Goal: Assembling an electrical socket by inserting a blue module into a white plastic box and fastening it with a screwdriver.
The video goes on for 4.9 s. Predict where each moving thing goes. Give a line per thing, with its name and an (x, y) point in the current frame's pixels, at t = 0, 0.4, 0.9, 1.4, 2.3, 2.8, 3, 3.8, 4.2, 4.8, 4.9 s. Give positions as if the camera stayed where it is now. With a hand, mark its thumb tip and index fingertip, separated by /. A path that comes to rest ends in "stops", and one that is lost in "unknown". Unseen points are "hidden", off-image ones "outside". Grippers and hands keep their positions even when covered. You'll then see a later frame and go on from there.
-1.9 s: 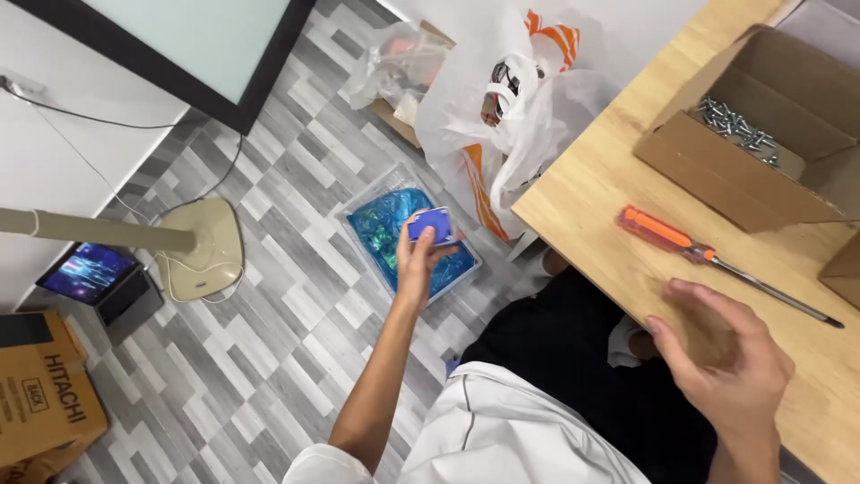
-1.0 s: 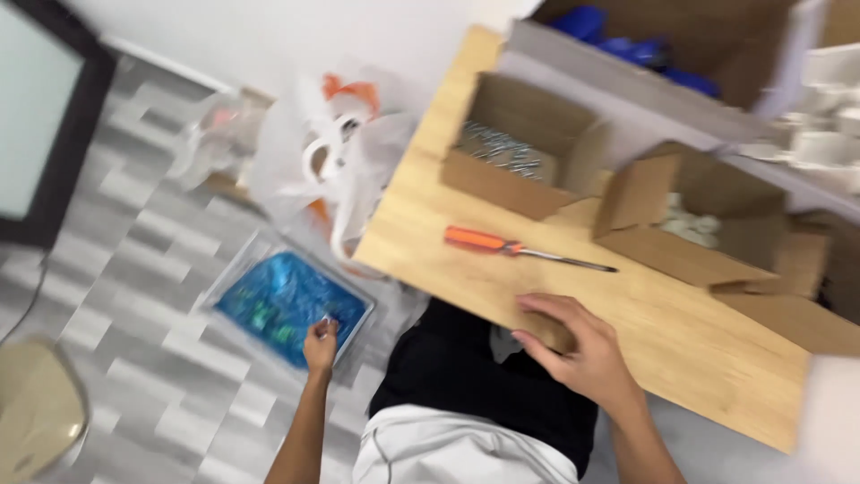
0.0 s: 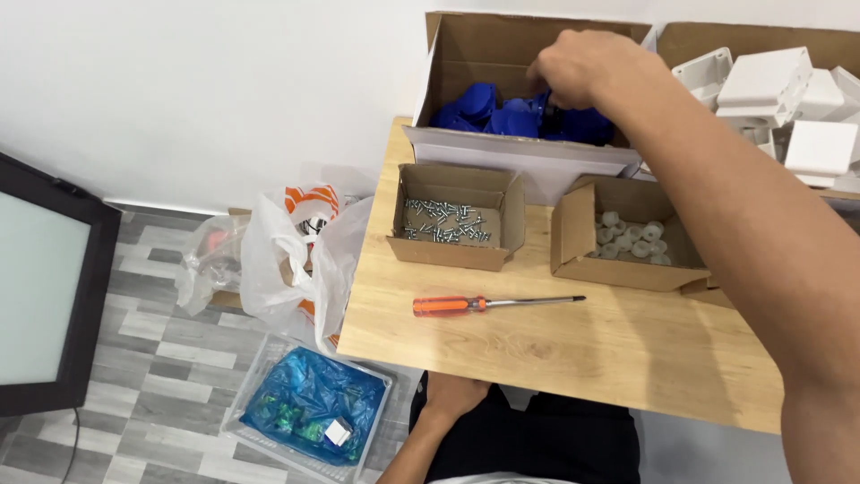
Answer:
blue socket module: (543, 108) (542, 109) (626, 174) (567, 363) (558, 360) (560, 358) (561, 361) (574, 356) (571, 356) stops
black rubber gasket: hidden hidden hidden hidden hidden hidden (798, 262) (670, 352) (591, 348) (581, 347) (580, 347)
left hand: (498, 365)/(480, 326) (483, 372)/(466, 337) (487, 393)/(470, 351) (585, 417)/(569, 343) (586, 384)/(570, 341) (583, 378)/(568, 336) (584, 378)/(570, 338) (589, 382)/(572, 336) (575, 356)/(579, 357) (562, 356)/(571, 357) (558, 354)/(569, 356)
right hand: (560, 98)/(534, 88) (555, 128)/(545, 94) (641, 215)/(668, 121) (576, 379)/(590, 353) (781, 282)/(740, 264) (776, 263)/(763, 258) (797, 257)/(796, 249) (707, 364)/(711, 350) (612, 358)/(610, 353) (604, 355)/(599, 354) (602, 355)/(597, 353)

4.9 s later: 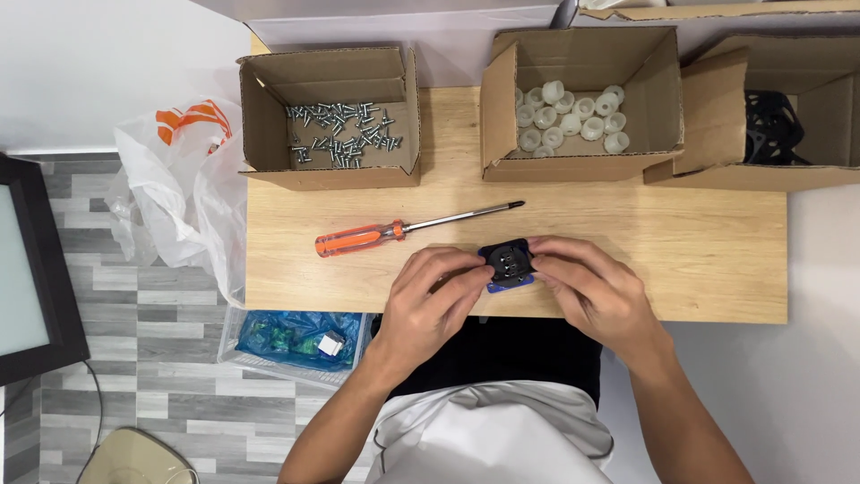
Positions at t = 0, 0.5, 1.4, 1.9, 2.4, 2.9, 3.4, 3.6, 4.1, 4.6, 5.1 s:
left hand: (481, 272)/(492, 274) (497, 289)/(489, 271) (496, 286)/(498, 271) (489, 278)/(489, 275) (483, 278)/(489, 280) (475, 275)/(483, 278) (490, 286)/(483, 287) (490, 285)/(479, 287) (485, 291)/(480, 289) (487, 284)/(478, 276) (488, 280)/(474, 273)
right hand: (534, 264)/(528, 264) (531, 265)/(522, 263) (523, 272)/(518, 265) (527, 271)/(524, 272) (533, 271)/(527, 280) (538, 273)/(521, 278) (527, 286)/(516, 282) (524, 290)/(515, 285) (528, 288)/(518, 285) (514, 289)/(524, 271) (508, 302)/(519, 280)

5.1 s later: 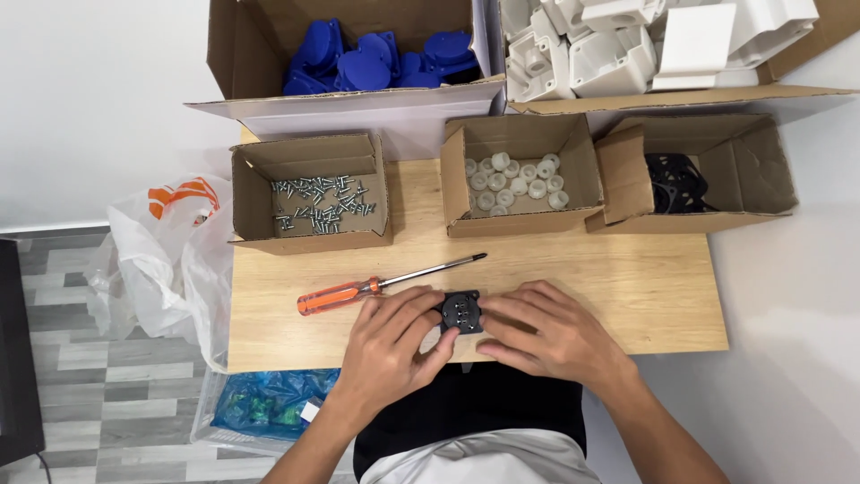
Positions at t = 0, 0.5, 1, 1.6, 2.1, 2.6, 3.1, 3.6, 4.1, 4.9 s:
blue socket module: (461, 312) (460, 315) (459, 314) (455, 319) (426, 327) (423, 314) (448, 291) (432, 288) (487, 312) (488, 311)
black rubber gasket: (461, 312) (460, 315) (461, 313) (456, 317) (432, 326) (426, 316) (452, 293) (435, 290) hidden hidden
white plastic socket box: hidden outside outside outside (572, 300) (493, 323) (490, 322) (489, 316) (502, 312) (493, 313)
left hand: (456, 324)/(443, 319) (470, 336)/(440, 325) (465, 340)/(435, 326) (458, 343)/(439, 310) (437, 351)/(415, 312) (437, 346)/(410, 291) (421, 310)/(428, 274) (395, 310)/(402, 266) (501, 359)/(482, 288) (502, 353)/(490, 293)
right hand: (477, 344)/(485, 323) (480, 345)/(489, 333) (614, 76)/outside (622, 36)/outside (572, 362)/(580, 255) (497, 365)/(503, 291) (496, 359)/(499, 289) (493, 352)/(495, 282) stops

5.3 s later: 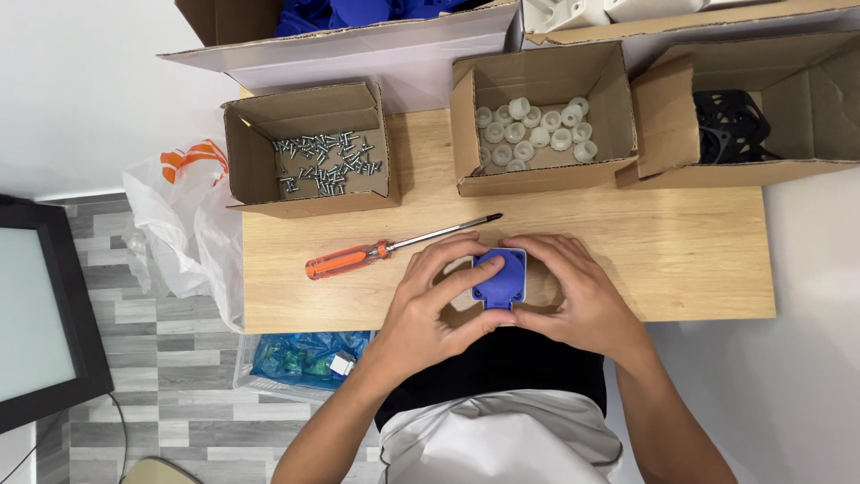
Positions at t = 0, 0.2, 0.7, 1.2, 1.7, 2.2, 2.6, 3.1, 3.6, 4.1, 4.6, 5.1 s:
blue socket module: (499, 277) (500, 276) (498, 277) (497, 278) (497, 278) (501, 282) (484, 274) (470, 272) (472, 274) (472, 281) (466, 309) (459, 304)
white plastic socket box: (501, 278) (501, 278) (498, 277) (497, 279) (497, 280) (499, 281) (483, 274) (479, 271) (479, 272) (481, 277) (484, 281) (474, 279)
small white threaded cap: hidden hidden hidden hidden hidden (573, 114) (579, 250) (529, 283) (515, 279) (517, 281) (519, 295) (507, 294)
left hand: (512, 318)/(500, 264) (514, 313)/(500, 263) (519, 320)/(505, 263) (514, 327)/(497, 274) (502, 319)/(510, 275) (522, 333)/(520, 279) (509, 300)/(497, 256) (505, 298)/(471, 251) (505, 299)/(475, 248) (505, 305)/(473, 256) (478, 302)/(463, 303) (486, 316)/(462, 292)
right hand: (503, 316)/(508, 242) (500, 316)/(508, 241) (501, 319)/(508, 236) (545, 280)/(542, 203) (515, 133)/(518, 120) (568, 150)/(576, 119) (580, 267)/(575, 236) (531, 297)/(526, 276) (518, 287)/(513, 275) (515, 290)/(517, 272) (510, 306)/(516, 291) (496, 327)/(511, 298)

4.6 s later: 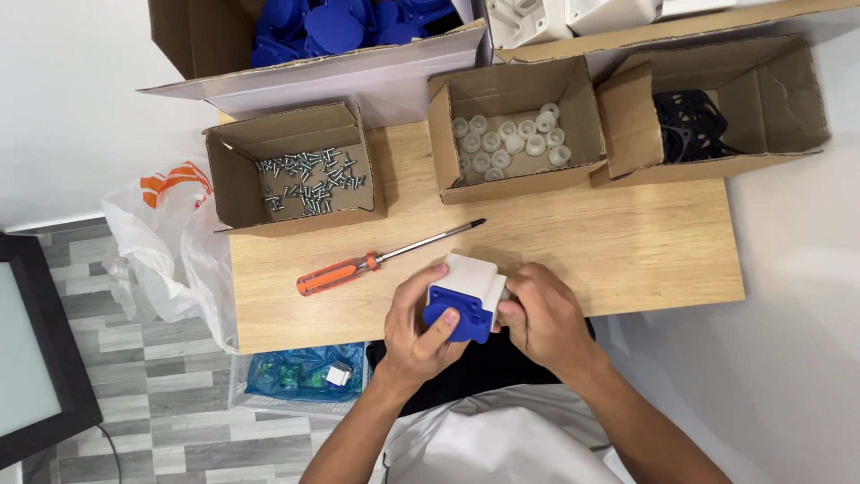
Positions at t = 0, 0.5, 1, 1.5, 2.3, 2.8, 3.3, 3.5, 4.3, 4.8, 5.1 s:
blue socket module: (457, 313) (449, 309) (459, 315) (450, 317) (447, 329) (456, 318) (459, 296) stops
white plastic socket box: (472, 285) (462, 283) (476, 291) (470, 295) (464, 304) (456, 284) stops
small white threaded cap: (507, 296) (495, 296) (509, 306) (500, 307) (493, 318) hidden hidden hidden hidden hidden hidden
orange-handled screwdriver: (371, 261) (371, 261) (371, 261) (371, 261) (371, 261) (371, 261) (371, 261) (371, 261) (350, 280) (98, 254) (207, 210)
left hand: (467, 306)/(453, 309) (476, 319)/(451, 298) (492, 331)/(464, 301) (473, 345)/(457, 302) (463, 357)/(451, 321) (451, 332)/(456, 321) (469, 333)/(458, 285) (471, 332)/(461, 281) (328, 319)/(320, 297) (46, 306)/outside (163, 242)/(73, 244)
right hand: (499, 307)/(503, 292) (486, 329)/(499, 300) (508, 308)/(516, 307) (500, 325)/(507, 309) (495, 331)/(495, 310) (498, 283)/(496, 313) (498, 277)/(493, 283) (503, 277)/(498, 293) (499, 284)/(502, 294) stops

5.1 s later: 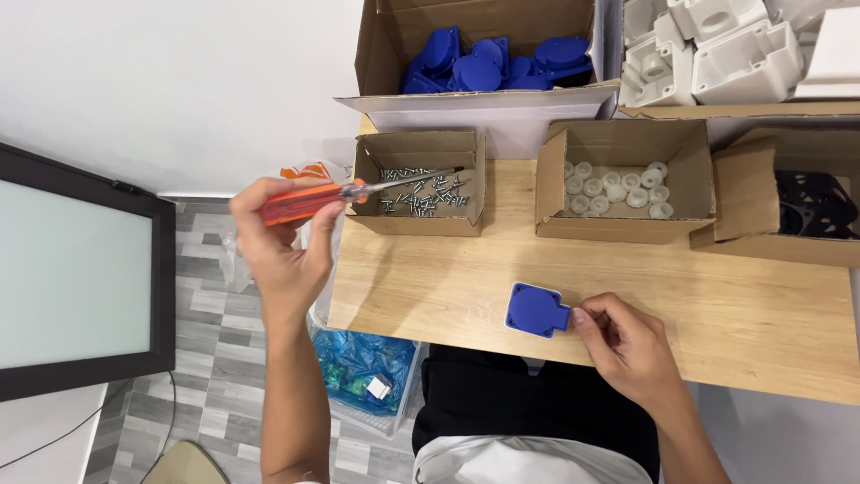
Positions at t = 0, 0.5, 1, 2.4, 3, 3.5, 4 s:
orange-handled screwdriver: (356, 191) (382, 189) (351, 187) (431, 319) (438, 321) (434, 319) (376, 351)
small silver screw: hidden hidden hidden (622, 313) (611, 317) (602, 321) (566, 344)
left hand: (335, 202)/(286, 188) (371, 201)/(336, 181) (331, 207)/(281, 202) (400, 334)/(355, 313) (409, 337)/(366, 314) (406, 332)/(347, 301) (354, 372)/(244, 338)
right hand: (579, 316)/(582, 328) (577, 316)/(580, 327) (577, 317)/(580, 328) (622, 322)/(620, 307) (608, 324)/(611, 314) (601, 326)/(602, 319) (541, 364)/(558, 307)

